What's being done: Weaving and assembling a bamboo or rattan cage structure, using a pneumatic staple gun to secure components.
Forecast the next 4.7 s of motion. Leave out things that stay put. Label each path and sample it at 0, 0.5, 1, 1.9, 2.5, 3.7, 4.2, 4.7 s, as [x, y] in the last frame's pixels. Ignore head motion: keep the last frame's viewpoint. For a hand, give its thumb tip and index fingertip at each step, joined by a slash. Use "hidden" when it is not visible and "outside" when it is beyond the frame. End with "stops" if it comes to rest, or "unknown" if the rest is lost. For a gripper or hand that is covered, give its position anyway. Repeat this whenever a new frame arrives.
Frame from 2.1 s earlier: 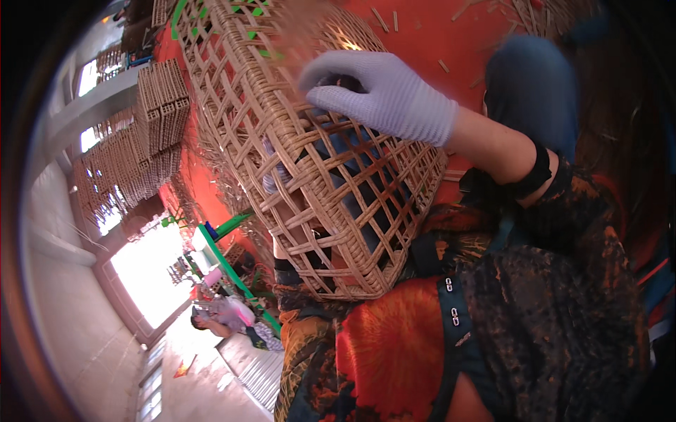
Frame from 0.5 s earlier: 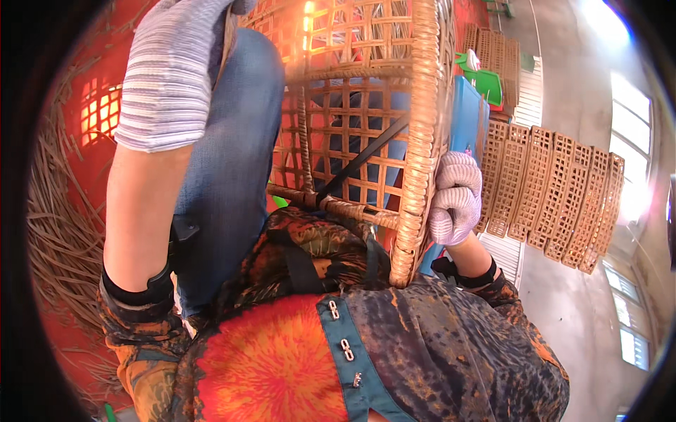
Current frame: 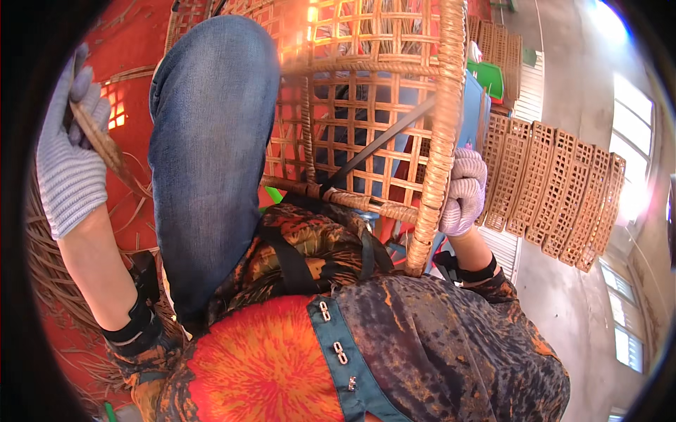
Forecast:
woven rattan cage frame: [364, 111] [365, 103] [358, 100] [353, 87] [350, 89] [328, 70] [326, 70] [337, 77]
bunch of long rattan strips: [102, 142] [150, 112] [160, 91] [265, 126] [129, 219] [134, 209] [145, 200] [150, 209]
right hand: [437, 190]/[444, 191] [435, 191]/[443, 191] [437, 191]/[444, 191] [409, 185]/[420, 182] [401, 192]/[414, 187] [403, 200]/[417, 195] [411, 196]/[423, 192] [423, 186]/[433, 184]

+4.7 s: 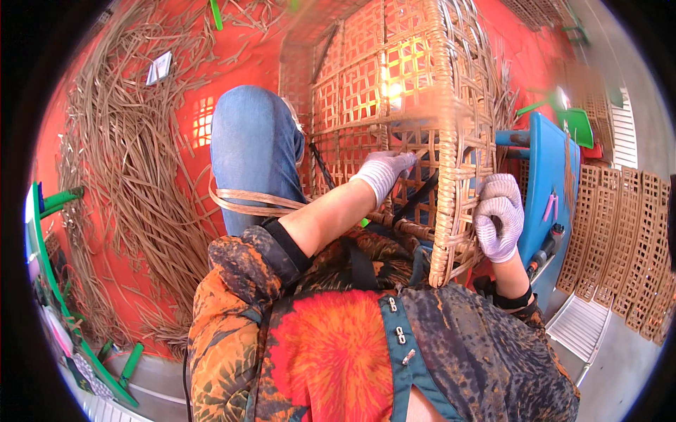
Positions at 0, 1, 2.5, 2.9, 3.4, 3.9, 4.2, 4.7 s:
woven rattan cage frame: [396, 121] [401, 131] [384, 130] [439, 121] [422, 92] [409, 84] [405, 63] [331, 24]
bunch of long rattan strips: [259, 202] [302, 159] hidden hidden hidden hidden hidden hidden
left hand: [414, 157]/[403, 175] [297, 102]/[313, 110] [391, 161]/[393, 147] [461, 3]/[469, 32] [339, 131]/[336, 117] [366, 170]/[368, 151] [361, 159]/[364, 145] outside
right hand: [471, 213]/[480, 211] [463, 207]/[471, 204] [423, 263]/[438, 213] [457, 183]/[510, 141] [561, 102]/[575, 86] [563, 99]/[574, 80] [530, 100]/[555, 65] [383, 226]/[401, 175]

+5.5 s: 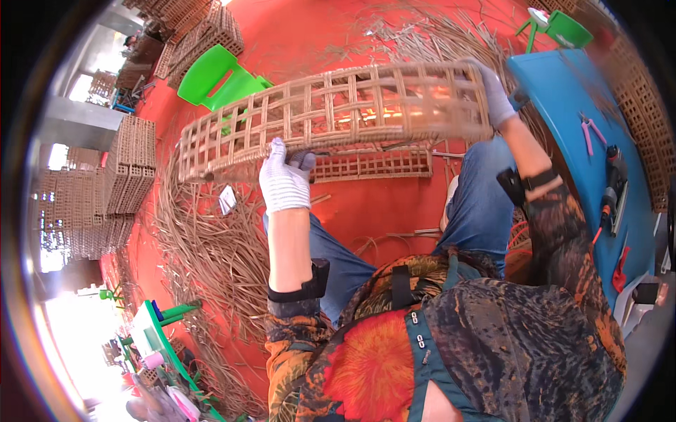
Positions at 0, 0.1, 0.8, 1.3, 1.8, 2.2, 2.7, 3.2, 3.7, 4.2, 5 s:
woven rattan cage frame: [338, 116] [338, 123] [314, 134] [315, 135] [300, 147] [323, 158] [330, 178] [330, 181] [325, 187] [319, 189] [312, 190]
left hand: [274, 137]/[278, 139] [280, 144]/[282, 144] [288, 159]/[273, 145] [300, 154]/[290, 142] [249, 188]/[238, 173] [228, 184]/[222, 174] [259, 172]/[259, 156] [255, 169]/[258, 157] [255, 170]/[257, 161] [254, 175]/[256, 161] [246, 170]/[254, 160]
right hand: [465, 70]/[455, 68] [462, 58]/[454, 60] [343, 127]/[336, 112] [344, 133]/[339, 122] [329, 154]/[320, 136] [336, 193]/[328, 179] [335, 138]/[331, 127] [329, 136]/[331, 127] [296, 153]/[300, 144] [291, 150]/[294, 140] [282, 164]/[281, 148]

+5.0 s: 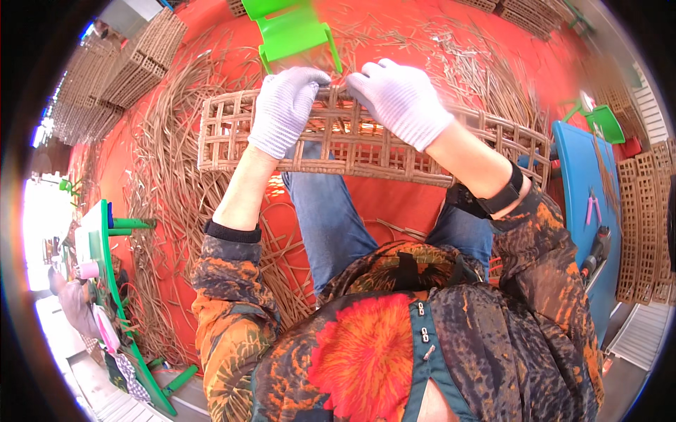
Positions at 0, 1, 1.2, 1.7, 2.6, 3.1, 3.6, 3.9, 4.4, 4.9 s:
woven rattan cage frame: [370, 137] [373, 115] [371, 107] [412, 88] [405, 82] [408, 66] [401, 77] [399, 88] [401, 87] [392, 88]
left hand: [315, 85]/[326, 80] [208, 99]/[205, 101] [199, 89]/[208, 90] [283, 83]/[271, 59] [408, 76]/[437, 62] [408, 87]/[420, 71] [413, 100]/[426, 84] [423, 113]/[439, 101] [406, 110]/[420, 97] [406, 116]/[421, 102]
right hand: [353, 99]/[359, 84] [538, 118]/[540, 114] [539, 116]/[536, 113] [577, 144]/[568, 147] [545, 122]/[547, 122] [489, 111]/[497, 87] [471, 116]/[473, 98] [471, 129]/[477, 105] [468, 122]/[473, 102] [458, 125]/[464, 104]

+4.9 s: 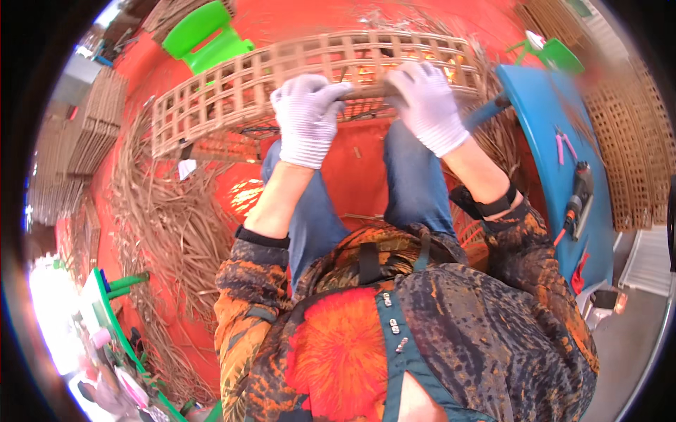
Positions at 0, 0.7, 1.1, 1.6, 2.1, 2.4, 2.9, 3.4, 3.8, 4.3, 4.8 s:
woven rattan cage frame: [317, 87] [304, 88] [315, 111] [317, 117] [312, 123] [309, 124] [326, 121] [335, 118] [346, 118] [350, 118] [349, 110]
left hand: [338, 108]/[347, 91] [237, 137]/[231, 123] [211, 133]/[206, 122] [248, 100]/[249, 87] [247, 106]/[246, 93] [251, 100]/[250, 86] [252, 103]/[254, 88] [286, 89]/[286, 75] [313, 87]/[320, 71] [313, 84]/[320, 69] [340, 72]/[335, 62]
right hand: [390, 101]/[387, 79] [296, 120]/[292, 104] [342, 70]/[345, 58] [317, 78]/[316, 69] [317, 92]/[317, 81] [313, 83]/[314, 69] [384, 84]/[388, 66] [388, 75]/[388, 69] [434, 79]/[431, 67] [420, 74]/[419, 66] [402, 63]/[398, 59]

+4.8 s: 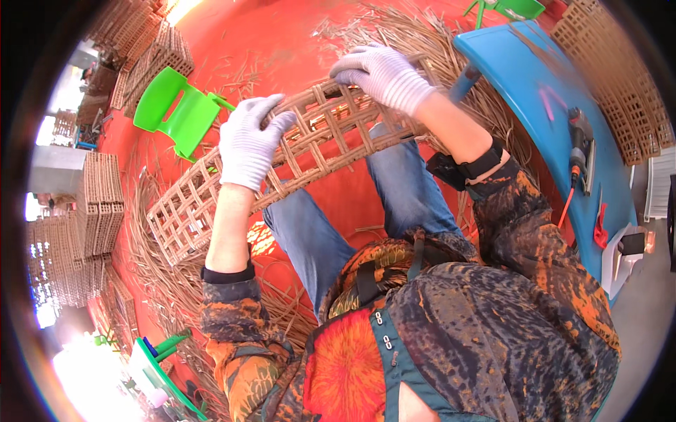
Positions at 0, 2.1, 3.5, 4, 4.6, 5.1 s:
woven rattan cage frame: [306, 142] [338, 70] [307, 116] [294, 110] [273, 122] [276, 116]
left hand: [283, 111]/[277, 102] [271, 49]/[278, 63] [300, 104]/[294, 79] [321, 85]/[332, 63] [243, 130]/[238, 106] [262, 105]/[247, 92]
right hand: [340, 77]/[336, 74] [331, 141]/[343, 118] [391, 75]/[388, 49] [375, 64]/[370, 49] [333, 82]/[320, 57] [280, 88]/[274, 75]

